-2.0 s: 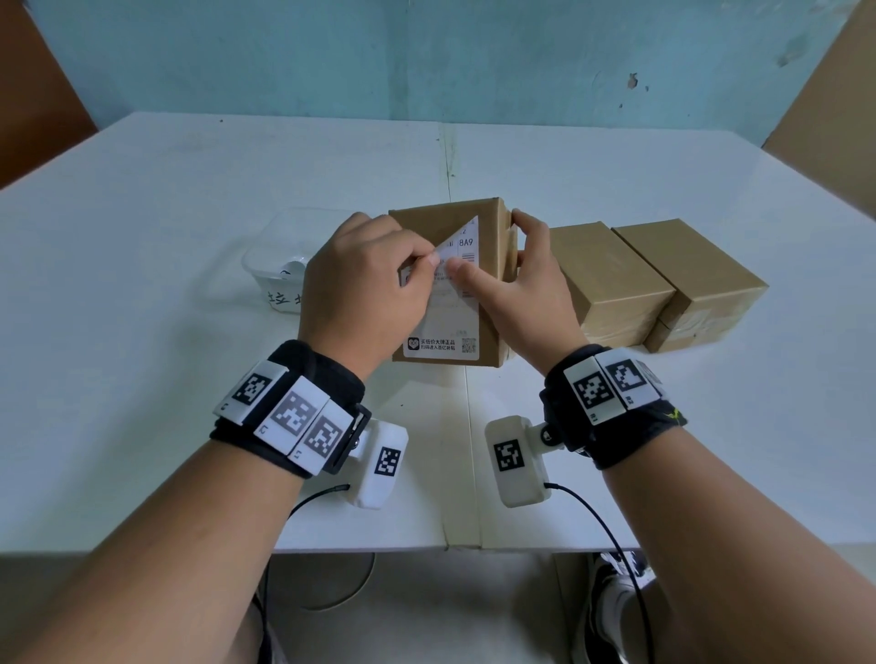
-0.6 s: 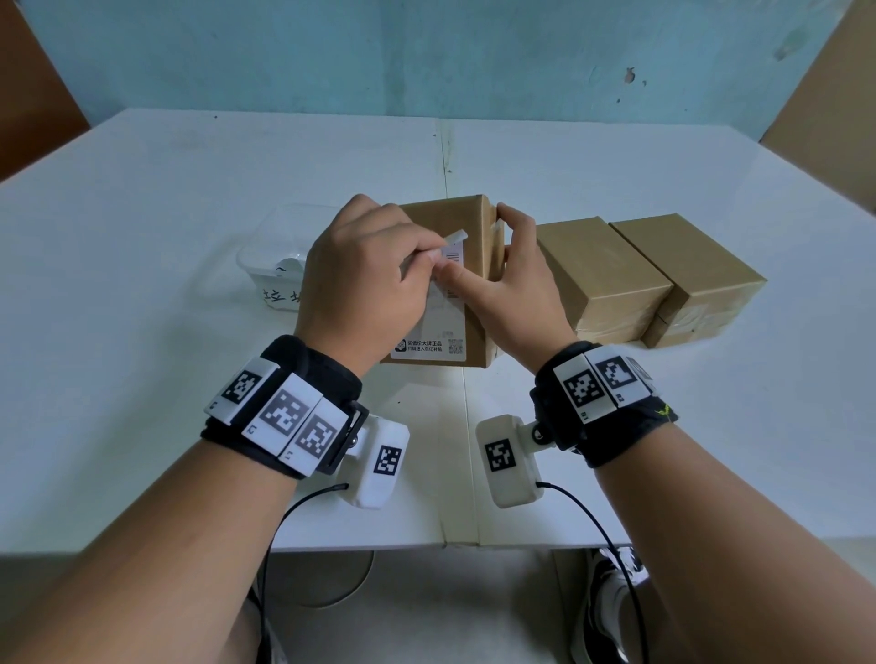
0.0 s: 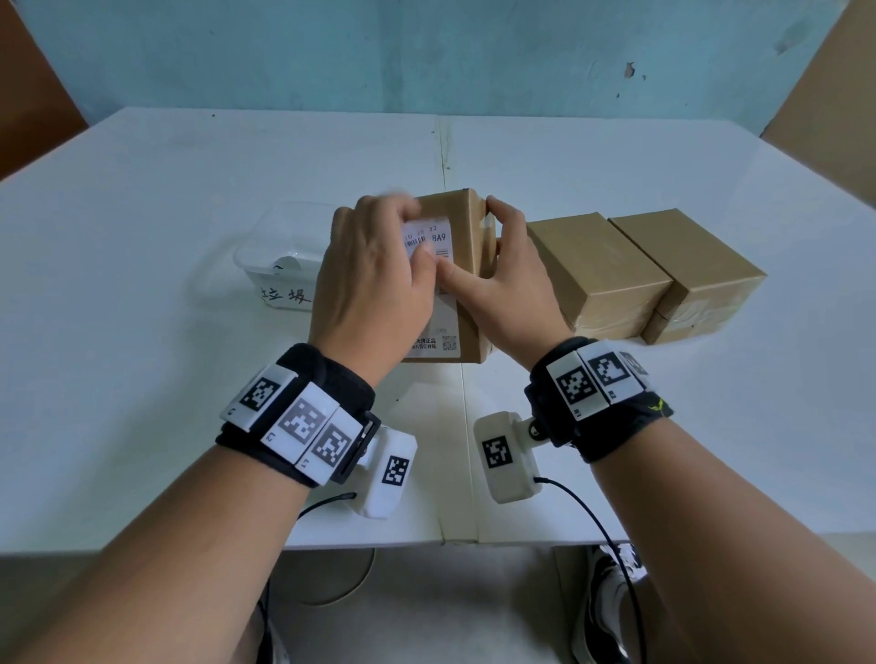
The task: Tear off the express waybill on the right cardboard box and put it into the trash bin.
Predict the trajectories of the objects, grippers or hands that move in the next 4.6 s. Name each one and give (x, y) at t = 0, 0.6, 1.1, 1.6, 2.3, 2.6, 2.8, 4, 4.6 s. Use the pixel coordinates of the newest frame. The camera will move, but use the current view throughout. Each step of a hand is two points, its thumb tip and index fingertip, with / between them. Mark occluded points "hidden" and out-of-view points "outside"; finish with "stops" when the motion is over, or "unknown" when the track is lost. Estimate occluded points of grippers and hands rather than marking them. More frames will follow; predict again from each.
left hand: (426, 243)/(408, 197) (428, 233)/(421, 230) (418, 245)/(423, 245) (421, 245)/(429, 229) (415, 256)/(397, 146) (416, 253)/(413, 157) (412, 245)/(428, 212) (419, 251)/(421, 240) (417, 255)/(420, 164)

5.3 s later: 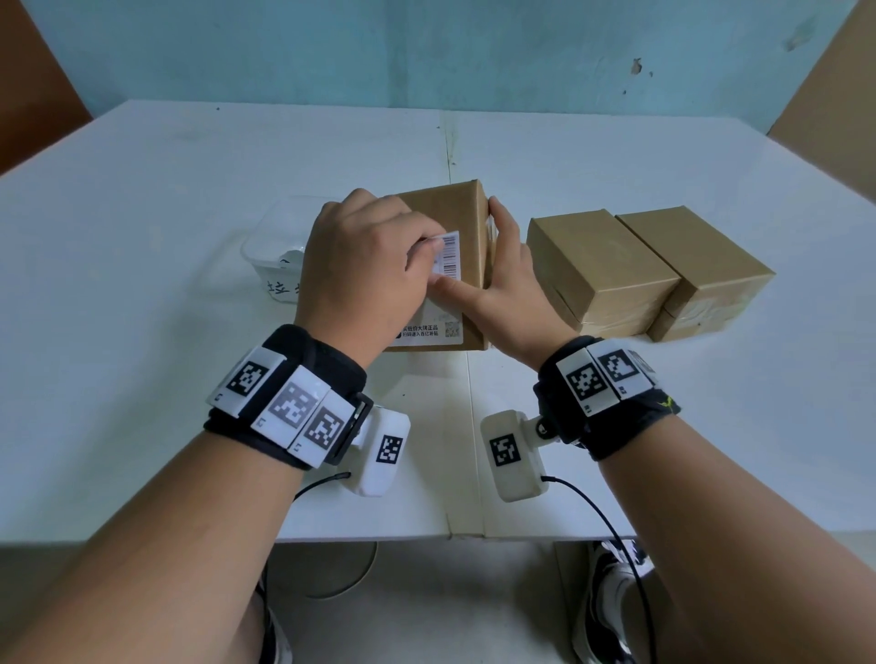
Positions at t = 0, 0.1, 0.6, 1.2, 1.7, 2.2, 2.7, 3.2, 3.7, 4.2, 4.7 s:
white express waybill: (433, 290) (434, 290) (442, 292) (431, 284) (438, 280) (431, 274) (436, 276) (441, 277) (434, 270) (431, 278) (440, 278)
left hand: (430, 239)/(431, 240) (428, 239)/(433, 240) (425, 246)/(439, 246) (385, 251)/(401, 165) (410, 244)/(418, 233) (413, 250)/(369, 139) (424, 253)/(410, 175) (424, 258)/(424, 214) (409, 254)/(417, 159) (405, 244)/(424, 223) (417, 260)/(417, 221)
right hand: (432, 275)/(494, 199) (434, 272)/(495, 198) (442, 261)/(502, 195) (438, 262)/(504, 193) (447, 259)/(513, 190) (443, 260)/(511, 191) (445, 257)/(513, 186) (448, 261)/(514, 189) (437, 264)/(506, 194) unknown

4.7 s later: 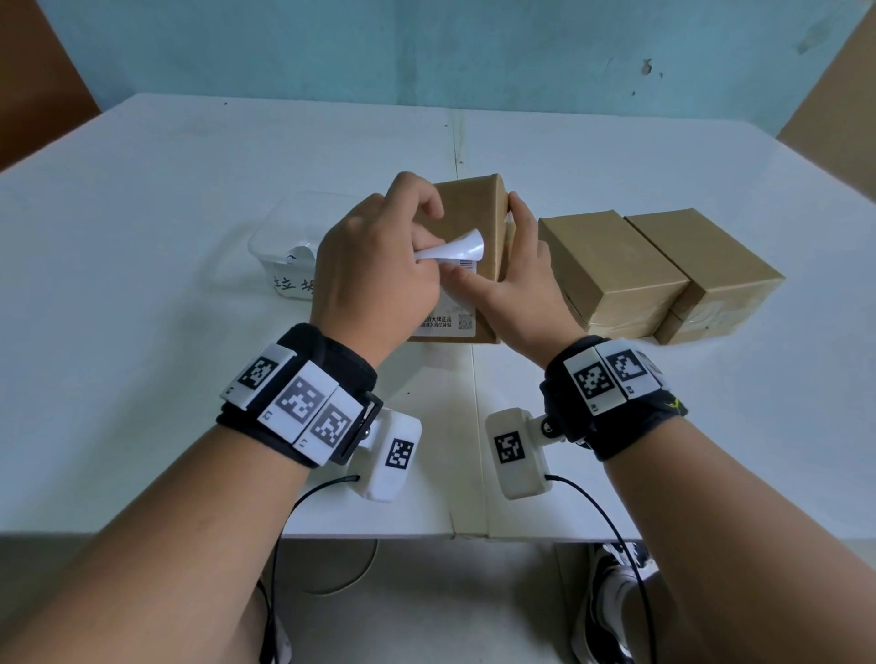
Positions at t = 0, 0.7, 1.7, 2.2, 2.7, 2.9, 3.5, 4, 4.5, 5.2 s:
brown cardboard box: (450, 259) (454, 258) (445, 259) (447, 254) (462, 249) (465, 247) (451, 252) (462, 256) (475, 244) (464, 243)
left hand: (425, 258)/(426, 219) (433, 251)/(450, 216) (442, 238)/(438, 231) (437, 245)/(445, 252) (450, 240)/(450, 257) (452, 237)/(452, 259) (417, 246)/(397, 121) (387, 255)/(423, 246) (407, 262)/(445, 249) (426, 232)/(414, 157)
right hand: (448, 258)/(514, 187) (451, 257)/(520, 189) (434, 279)/(511, 182) (447, 273)/(518, 188) (453, 261)/(515, 191) (452, 259)/(512, 193) (451, 270)/(511, 190) (454, 270)/(517, 200) (453, 259)/(531, 186) (465, 270)/(541, 189)

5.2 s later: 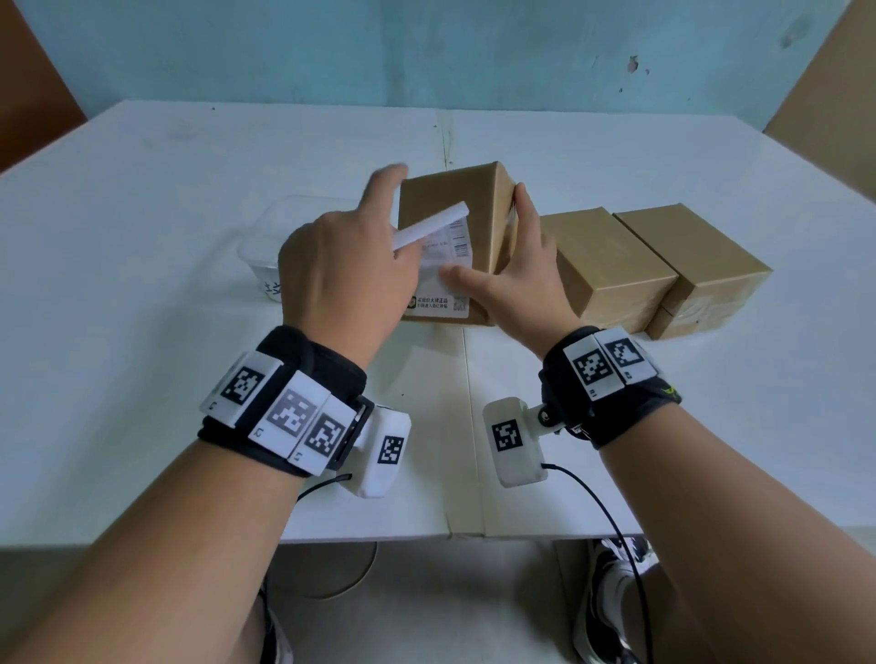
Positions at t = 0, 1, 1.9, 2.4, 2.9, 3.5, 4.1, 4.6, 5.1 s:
brown cardboard box: (453, 244) (429, 254) (452, 236) (460, 234) (453, 224) (457, 223) (466, 225) (470, 223) (474, 223)
white express waybill: (435, 263) (432, 275) (439, 273) (443, 268) (428, 260) (437, 242) (445, 238) (452, 234) (457, 238)
left hand: (414, 234)/(400, 159) (415, 256)/(422, 192) (418, 251)/(434, 256) (419, 246)/(438, 241) (371, 230)/(366, 156) (407, 232)/(387, 211) (418, 222)/(418, 247) (429, 225)/(420, 258) (436, 232)/(420, 265)
right hand: (455, 270)/(528, 188) (415, 302)/(499, 181) (429, 287)/(501, 196) (432, 278)/(500, 203) (450, 281)/(522, 189) (433, 269)/(508, 185) (441, 267)/(515, 193) (442, 265)/(515, 192) (448, 264)/(527, 189)

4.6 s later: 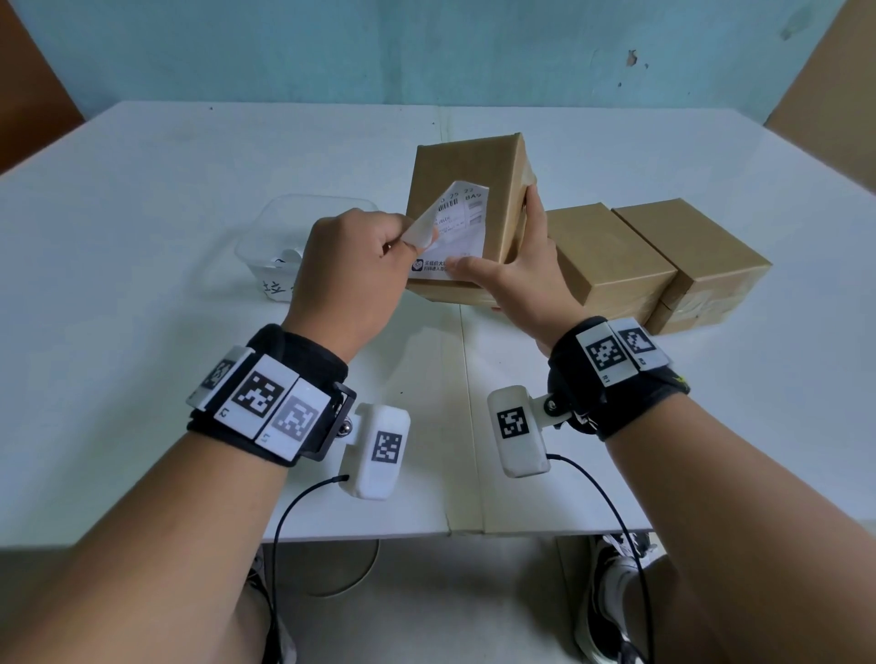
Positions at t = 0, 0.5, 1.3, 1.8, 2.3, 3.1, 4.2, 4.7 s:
left hand: (426, 222)/(418, 256) (433, 229)/(417, 262) (406, 247)/(412, 177) (414, 236)/(407, 237) (416, 197)/(413, 244) (408, 259)/(420, 229) (421, 256)/(415, 202) (430, 250)/(434, 232)
right hand: (440, 263)/(513, 189) (446, 262)/(525, 185) (433, 265)/(506, 183) (444, 262)/(516, 183) (439, 260)/(515, 190) (442, 256)/(513, 178) (450, 258)/(530, 184) (466, 218)/(506, 200)

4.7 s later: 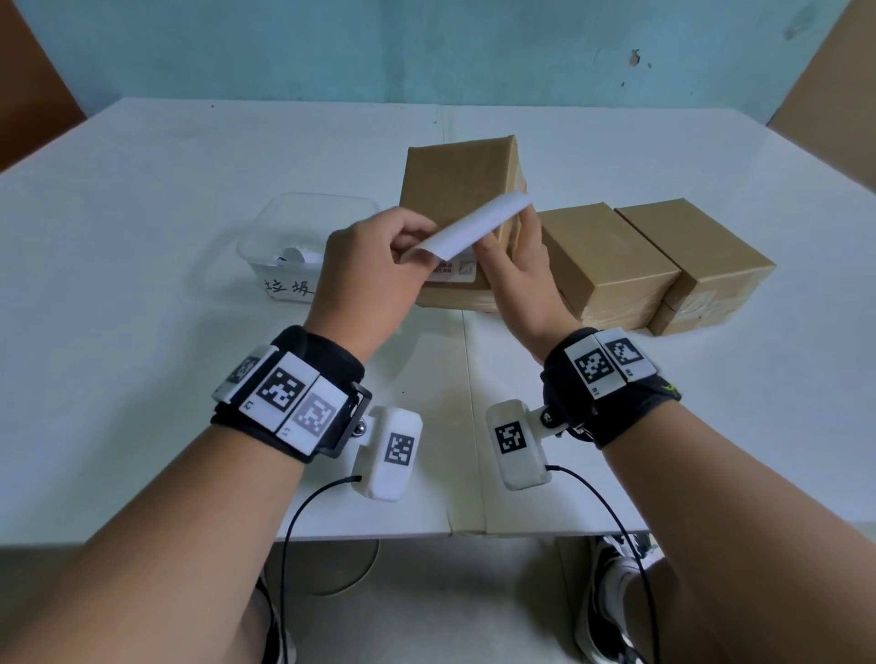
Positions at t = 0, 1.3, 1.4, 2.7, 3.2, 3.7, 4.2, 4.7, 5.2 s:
white express waybill: (461, 235) (461, 223) (464, 217) (466, 236) (473, 229) (478, 229) (468, 228) (448, 219) (470, 233)
left hand: (433, 249)/(436, 230) (430, 246)/(430, 224) (433, 244)/(420, 196) (449, 252)/(455, 246) (458, 254)/(459, 252) (447, 248)/(453, 206) (469, 269)/(446, 243) (413, 193)/(424, 243) (440, 274)/(458, 224)
right hand: (469, 217)/(509, 199) (485, 209)/(515, 198) (484, 208)/(518, 196) (480, 217)/(503, 203) (487, 213)/(514, 204) (488, 215)/(484, 180) (487, 216)/(523, 198) (480, 216)/(519, 198) (494, 213)/(525, 201)

